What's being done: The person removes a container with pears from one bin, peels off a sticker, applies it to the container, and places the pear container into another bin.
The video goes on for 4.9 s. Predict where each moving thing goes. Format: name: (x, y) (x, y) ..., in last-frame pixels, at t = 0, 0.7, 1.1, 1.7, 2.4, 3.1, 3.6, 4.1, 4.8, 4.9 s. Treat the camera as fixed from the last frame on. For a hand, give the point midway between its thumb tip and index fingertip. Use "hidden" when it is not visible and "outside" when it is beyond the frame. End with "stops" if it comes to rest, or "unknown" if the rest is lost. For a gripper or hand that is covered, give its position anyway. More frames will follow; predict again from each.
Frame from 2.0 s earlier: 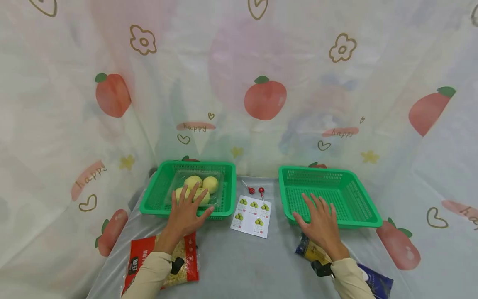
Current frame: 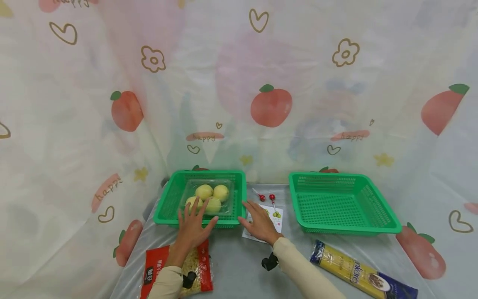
clear plastic container of pears: (208, 198) (208, 198) (208, 198) (208, 198) (210, 196) (214, 189) (236, 216) (245, 255) (252, 263) (252, 263)
left hand: (212, 209) (205, 195) (198, 188) unknown
right hand: (242, 212) (239, 212) (239, 211) (240, 212) (242, 211) (264, 208) (276, 218) (278, 220) (272, 228) (273, 230)

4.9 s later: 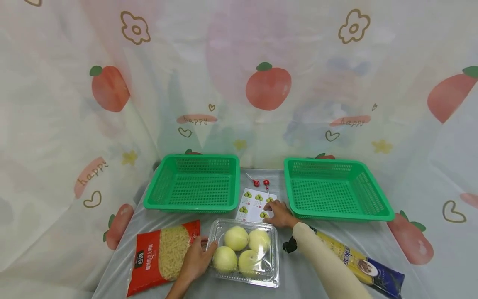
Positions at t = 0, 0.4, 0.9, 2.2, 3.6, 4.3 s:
pear label sticker: (264, 216) (264, 215) (265, 211) (242, 243) (241, 245) (240, 248)
left hand: (214, 241) (225, 232) (227, 231) (223, 231) (228, 235) (229, 234)
right hand: (266, 217) (266, 217) (266, 214) (247, 231) (245, 246) (245, 244)

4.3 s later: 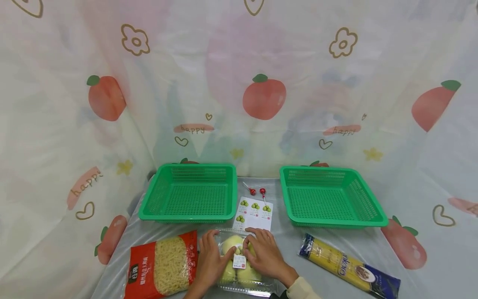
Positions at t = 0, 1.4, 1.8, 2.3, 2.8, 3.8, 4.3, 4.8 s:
clear plastic container of pears: (241, 262) (242, 260) (241, 262) (240, 262) (240, 261) (252, 256) (274, 242) (308, 216)
pear label sticker: (240, 257) (240, 257) (240, 258) (239, 258) (240, 256) (251, 253) (274, 238) (311, 213)
left hand: (228, 243) (228, 241) (230, 241) (227, 243) (214, 236) (221, 235) (235, 232) (259, 228)
right hand: (244, 254) (242, 255) (246, 249) (245, 249) (265, 239) (283, 237) (307, 225) (343, 206)

